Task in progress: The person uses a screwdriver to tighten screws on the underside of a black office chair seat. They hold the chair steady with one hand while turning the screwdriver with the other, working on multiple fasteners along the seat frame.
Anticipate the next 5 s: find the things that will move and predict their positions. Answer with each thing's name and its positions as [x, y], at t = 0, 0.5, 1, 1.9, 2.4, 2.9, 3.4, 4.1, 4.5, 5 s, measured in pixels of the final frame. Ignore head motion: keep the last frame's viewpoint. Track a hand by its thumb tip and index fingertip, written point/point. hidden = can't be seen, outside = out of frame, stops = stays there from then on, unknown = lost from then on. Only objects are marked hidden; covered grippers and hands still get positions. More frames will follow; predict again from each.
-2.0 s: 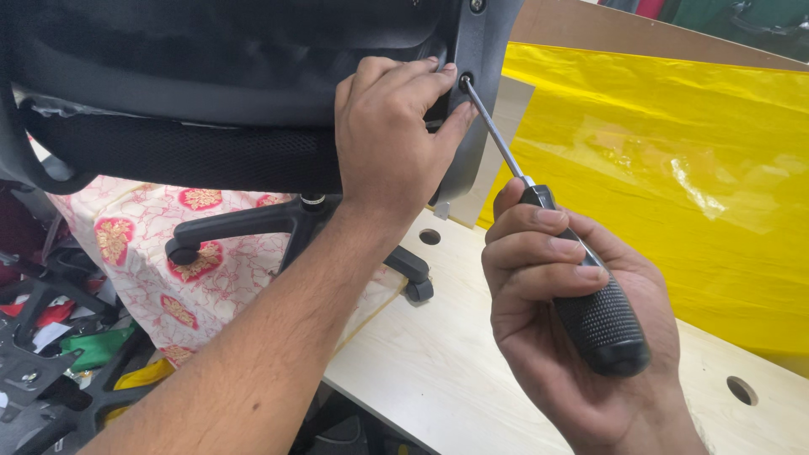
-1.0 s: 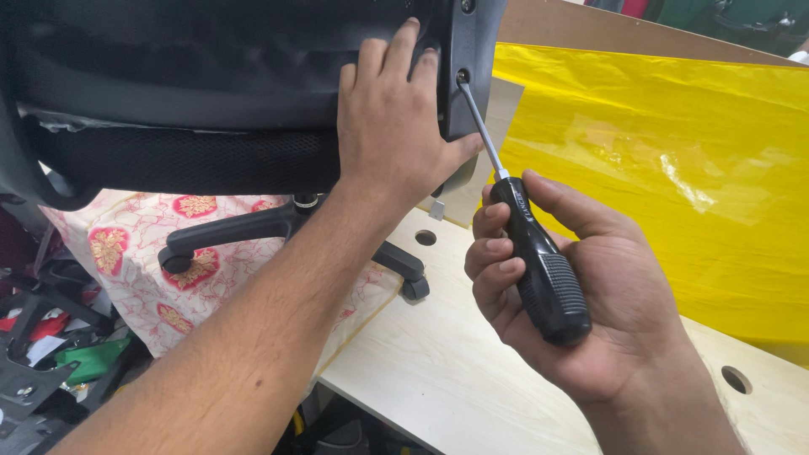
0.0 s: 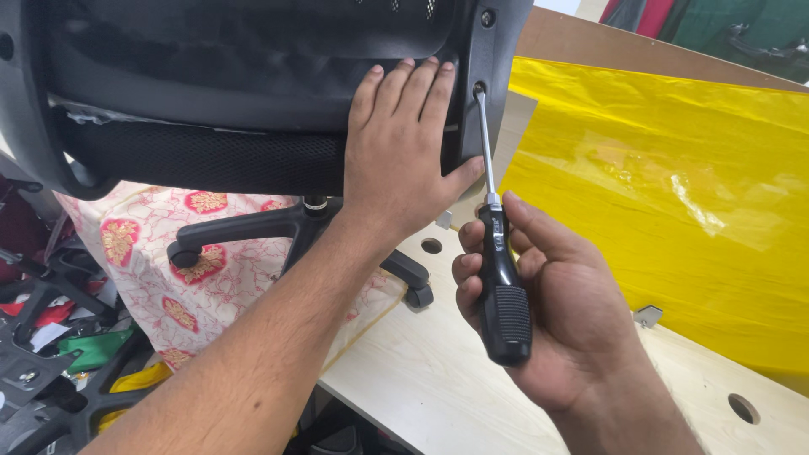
black-handled screwdriver: [494, 227] [476, 229] [445, 223] [384, 222] [358, 220] [350, 260] [355, 256] [356, 256] [346, 260] [364, 258]
black office chair: [268, 104] [260, 101] [296, 108] [313, 114] [317, 119] [326, 120] [331, 119] stops
left hand: [479, 163]/[442, 67] [398, 116]/[404, 100] [85, 49]/outside [4, 5]/outside outside/[91, 15] [97, 8]/[160, 60] [148, 17]/[182, 81] [185, 38]/[185, 60] [187, 39]/[182, 50] [183, 35]/[186, 47]
right hand: [521, 208]/[493, 228] [491, 212]/[465, 214] [448, 209]/[424, 194] [400, 225]/[373, 235] [382, 215]/[353, 231] [381, 270]/[350, 260] [395, 244]/[350, 260] [392, 238]/[372, 267] [374, 257]/[328, 252] [414, 258]/[353, 259]

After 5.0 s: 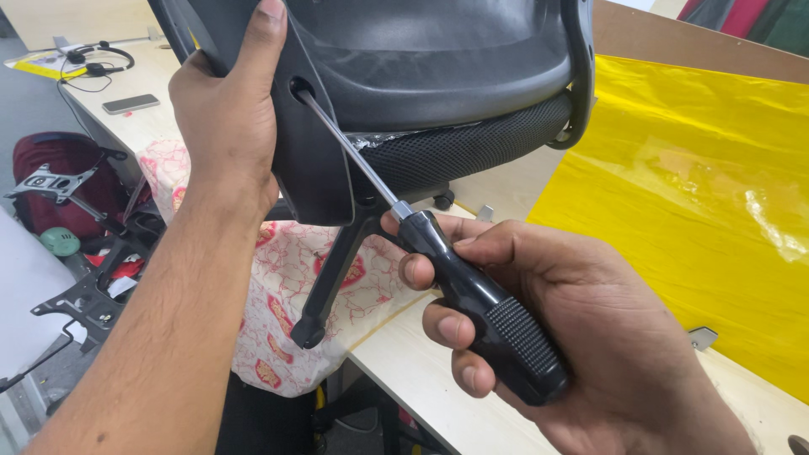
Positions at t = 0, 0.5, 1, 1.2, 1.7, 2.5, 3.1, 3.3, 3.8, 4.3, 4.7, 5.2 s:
black-handled screwdriver: [421, 234] [428, 221] [423, 222] [429, 215] [450, 191] [434, 210] [431, 214] [443, 206] [434, 200] [439, 207] [416, 213] [417, 216]
left hand: [275, 16]/[273, 30] [276, 19]/[271, 28] [278, 18]/[275, 38] [275, 20]/[267, 27] [274, 18]/[267, 20] [269, 16]/[260, 25] [258, 10]/[245, 33] [262, 9]/[243, 39] [270, 23]/[245, 48] [277, 26]/[261, 44] stops
right hand: [472, 237]/[409, 235] [478, 219]/[448, 245] [456, 200]/[419, 228] [455, 198]/[404, 199] [455, 212]/[432, 170] [495, 210]/[414, 232] [483, 215]/[446, 241] [490, 194]/[455, 223] [481, 190]/[453, 220] [488, 201]/[456, 225] [468, 213]/[437, 241] [471, 215]/[429, 236]

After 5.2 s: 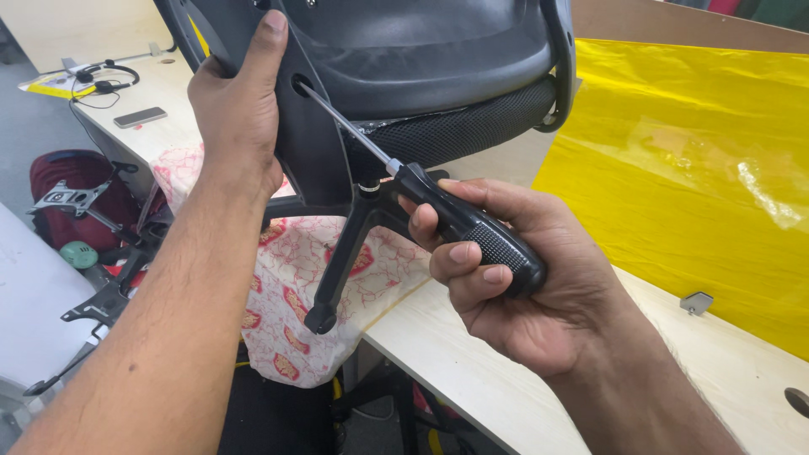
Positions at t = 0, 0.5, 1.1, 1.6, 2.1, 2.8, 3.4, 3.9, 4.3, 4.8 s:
black-handled screwdriver: [415, 185] [408, 184] [407, 180] [391, 181] [389, 189] [385, 197] [377, 207] [381, 189] [376, 199] [383, 185]
right hand: [463, 180]/[426, 202] [454, 177]/[430, 202] [447, 173]/[427, 210] [413, 171]/[407, 201] [422, 182]/[382, 204] [403, 180]/[352, 198] [381, 162]/[353, 203] [401, 170]/[365, 193] [387, 168]/[356, 202] [395, 153]/[381, 181]

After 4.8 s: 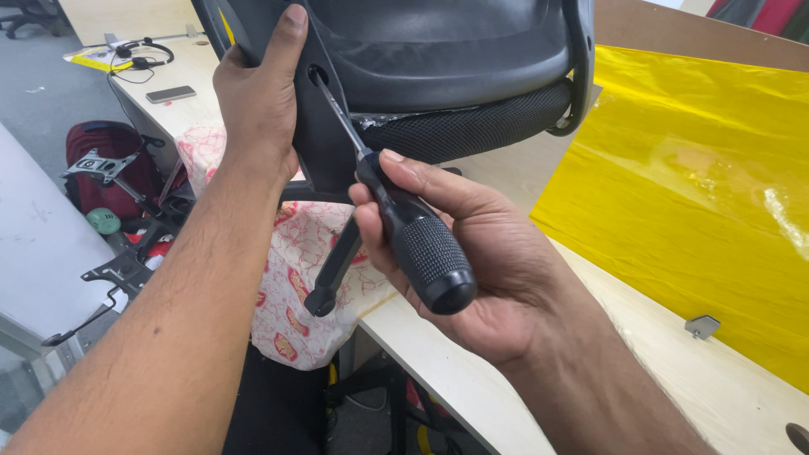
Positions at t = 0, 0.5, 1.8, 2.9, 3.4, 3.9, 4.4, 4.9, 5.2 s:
black-handled screwdriver: [382, 183] [384, 192] [388, 191] [394, 191] [393, 199] [392, 197] [388, 200] [397, 197] [382, 202]
right hand: [396, 152]/[380, 179] [390, 142]/[335, 173] [409, 169]/[369, 188] [405, 152]/[381, 186] [407, 175]/[362, 192] [409, 160]/[384, 198] [409, 179]/[362, 199] [419, 184]/[360, 200] [402, 176]/[366, 201]

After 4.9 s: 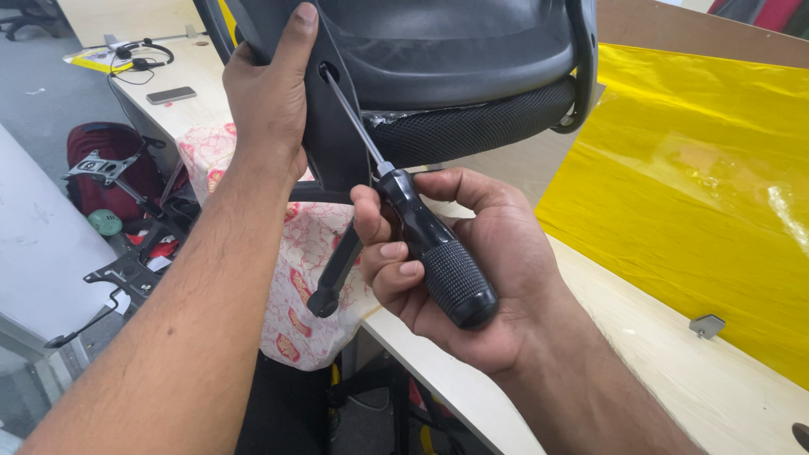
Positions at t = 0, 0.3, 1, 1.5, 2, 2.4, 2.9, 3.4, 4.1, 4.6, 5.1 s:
black-handled screwdriver: [401, 193] [385, 198] [395, 192] [392, 189] [387, 196] [381, 191] [396, 187] [401, 185] [406, 183] [402, 190] [398, 193]
right hand: [422, 180]/[363, 196] [406, 172]/[369, 198] [416, 173]/[366, 193] [412, 173]/[371, 187] [409, 178]/[344, 190] [400, 158]/[367, 190] [412, 171]/[353, 178] [409, 148]/[383, 183] [415, 141]/[395, 181] [417, 172]/[371, 182] [412, 157]/[389, 197]

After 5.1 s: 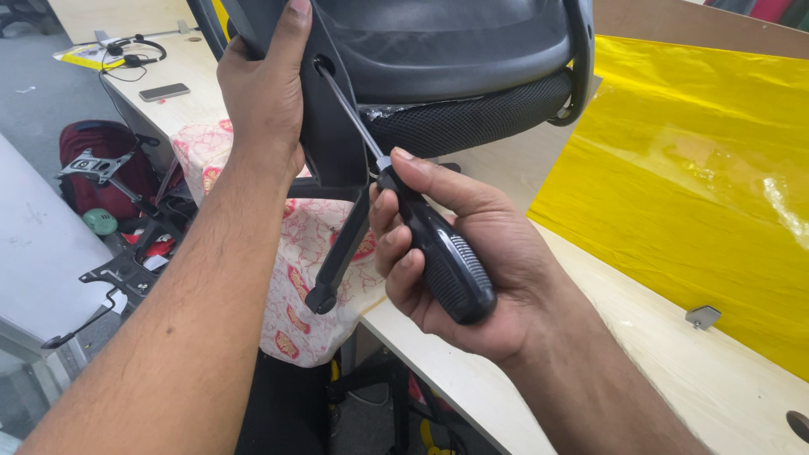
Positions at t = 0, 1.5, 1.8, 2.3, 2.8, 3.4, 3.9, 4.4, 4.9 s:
black-handled screwdriver: [397, 188] [390, 195] [398, 190] [396, 196] [398, 191] [391, 197] [391, 197] [385, 207] [394, 196]
right hand: [411, 151]/[388, 192] [410, 171]/[377, 198] [415, 155]/[388, 191] [413, 175]/[369, 194] [415, 161]/[392, 196] [401, 171]/[388, 201] [410, 162]/[373, 196] [412, 182]/[360, 223] [407, 172]/[376, 201]

